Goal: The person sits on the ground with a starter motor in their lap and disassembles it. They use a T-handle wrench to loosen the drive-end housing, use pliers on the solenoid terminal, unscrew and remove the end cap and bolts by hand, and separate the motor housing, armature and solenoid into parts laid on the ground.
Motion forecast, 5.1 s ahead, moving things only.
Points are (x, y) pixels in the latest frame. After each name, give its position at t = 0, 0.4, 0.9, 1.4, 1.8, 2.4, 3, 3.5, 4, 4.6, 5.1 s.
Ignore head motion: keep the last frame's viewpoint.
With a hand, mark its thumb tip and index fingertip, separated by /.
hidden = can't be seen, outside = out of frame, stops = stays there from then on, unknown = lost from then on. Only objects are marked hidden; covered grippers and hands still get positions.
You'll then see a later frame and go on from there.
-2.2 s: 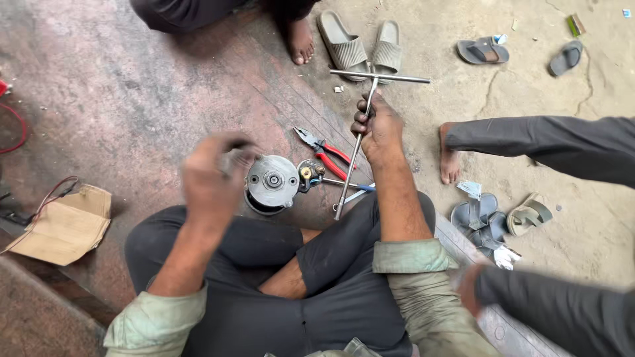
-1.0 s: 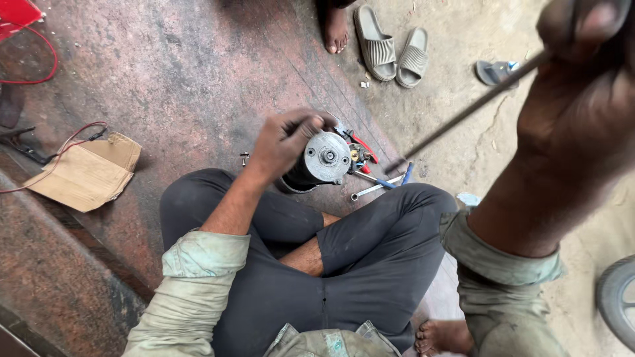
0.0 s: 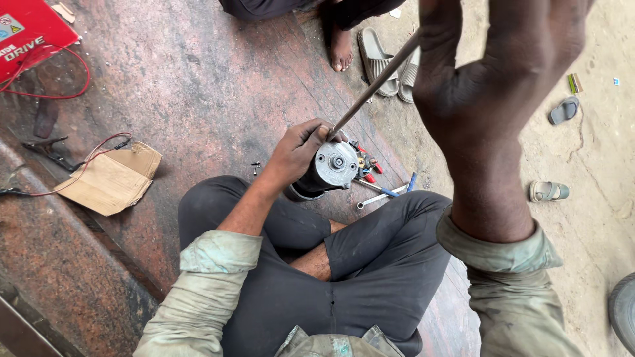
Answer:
steel T-handle wrench: (412, 46) (402, 82) (395, 90) (417, 73) (439, 52) (423, 74) (392, 80) (409, 79) (419, 94) (369, 104) (396, 109)
left hand: (332, 131)/(338, 138) (353, 191)/(338, 136) (351, 189)/(337, 138) (349, 186)/(335, 136) (349, 186)/(336, 139) (347, 187)/(336, 136) (347, 188)/(334, 137) (348, 189)/(336, 132) (344, 187)/(334, 127) stops
right hand: (446, 25)/outside (391, 39)/outside (411, 51)/(461, 21) (414, 82)/(457, 44) (523, 41)/(456, 10) outside (401, 23)/(373, 2) (497, 30)/outside (393, 52)/(364, 13) (409, 36)/(357, 34) (484, 30)/(398, 2)

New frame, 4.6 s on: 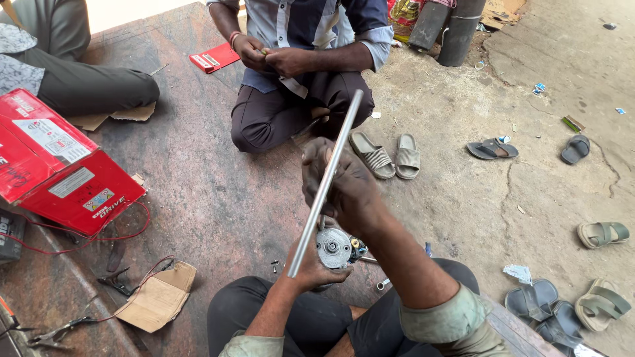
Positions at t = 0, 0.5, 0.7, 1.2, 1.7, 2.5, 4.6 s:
steel T-handle wrench: (323, 198) (335, 199) (337, 194) (336, 184) (349, 193) (370, 212) (396, 211)
left hand: (351, 272)/(328, 219) (350, 272)/(328, 220) (350, 272)/(327, 222) (323, 232)/(325, 222) (327, 234)/(323, 223) (347, 278)/(347, 255) outside/(558, 301)
right hand: (332, 154)/(305, 158) (364, 145)/(320, 138) (325, 143)/(293, 128) (332, 175)/(318, 154) (387, 76)/(365, 107) (345, 138)/(319, 140) (395, 136)/(425, 161)

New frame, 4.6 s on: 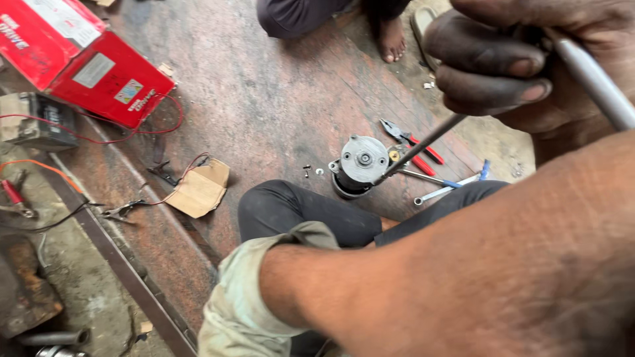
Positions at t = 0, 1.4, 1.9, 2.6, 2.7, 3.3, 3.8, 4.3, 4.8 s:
steel T-handle wrench: (451, 123) (438, 117) (419, 155) (411, 102) (420, 98) (401, 116) (397, 103) (390, 110) (403, 121)
left hand: outside (386, 189)/(352, 132) (383, 178)/(364, 136) (392, 180)/(370, 136) (385, 180)/(374, 152) (384, 181)/(374, 162) (377, 183)/(387, 162) (374, 179)/(372, 165) (380, 190)/(380, 155)
right hand: outside/(528, 35) (380, 70)/(339, 44) (376, 89)/(338, 47) (415, 79)/(392, 71) (386, 106)/(370, 97) (399, 155)/(385, 135) (386, 142)/(390, 110) (390, 141)/(387, 94) (394, 138)/(392, 110)

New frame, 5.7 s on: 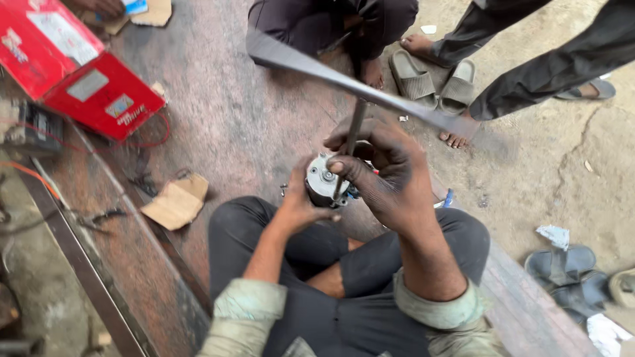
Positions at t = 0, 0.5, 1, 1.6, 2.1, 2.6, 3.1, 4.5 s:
steel T-handle wrench: (351, 144) (396, 139) (430, 190) (448, 165) (412, 143) (410, 138) (404, 150) (421, 147)
black starter motor with silver end cap: (326, 180) (350, 174) (373, 192) (355, 213) (359, 214) stops
left hand: (340, 216)/(306, 152) (353, 198)/(332, 161) (363, 226)/(350, 182) (348, 206)/(370, 176) (357, 184)/(373, 175) (365, 186)/(371, 175) (360, 182)/(369, 176) (357, 196)/(361, 181)
right hand: (331, 164)/(336, 135) (394, 128)/(395, 124) (428, 190)/(440, 176) (459, 180)/(452, 160) (422, 132)/(431, 116) (417, 127)/(440, 112) (413, 144)/(433, 122) (378, 158)/(407, 140)

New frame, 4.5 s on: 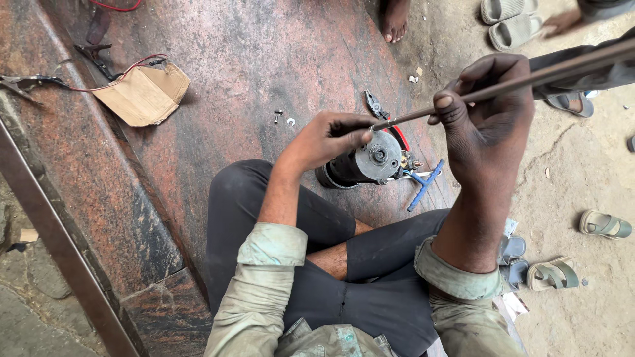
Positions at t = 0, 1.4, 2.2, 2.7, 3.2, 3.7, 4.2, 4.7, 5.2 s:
steel T-handle wrench: (491, 92) (481, 95) (484, 100) (529, 122) (532, 161) (568, 160) outside hidden hidden
left hand: (370, 140)/(373, 126) (365, 190)/(362, 130) (369, 188)/(365, 131) (364, 190)/(363, 119) (379, 195)/(382, 114) (384, 189)/(387, 172) (396, 187)/(384, 170) (381, 183)/(374, 174) (373, 185)/(380, 169)
right hand: (436, 93)/(471, 81) (459, 86)/(469, 55) (444, 81)/(465, 54) (482, 97)/(488, 84) (449, 147)/(449, 141) (453, 154)/(467, 132) (486, 144)/(488, 106) (455, 157)/(452, 134) (425, 165)/(439, 145)

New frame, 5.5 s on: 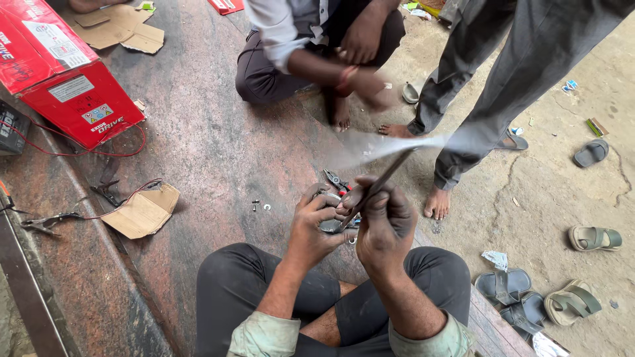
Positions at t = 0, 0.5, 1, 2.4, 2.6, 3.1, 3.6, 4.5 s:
steel T-handle wrench: (376, 186) (366, 185) (387, 191) (354, 215) (347, 223) (354, 228) (354, 228) hidden
left hand: (351, 235)/(344, 216) (348, 236)/(333, 225) (338, 239)/(333, 225) (347, 241)/(340, 227) (338, 239)/(339, 229) (342, 241)/(338, 228) (343, 251)/(337, 230) (329, 188)/(322, 176)
right hand: (379, 196)/(362, 179) (360, 205)/(364, 188) (377, 200)/(368, 182) (337, 186)/(331, 196) (324, 214)/(326, 210) (348, 185)/(348, 181) (349, 251)/(345, 225) (353, 241)/(358, 232)

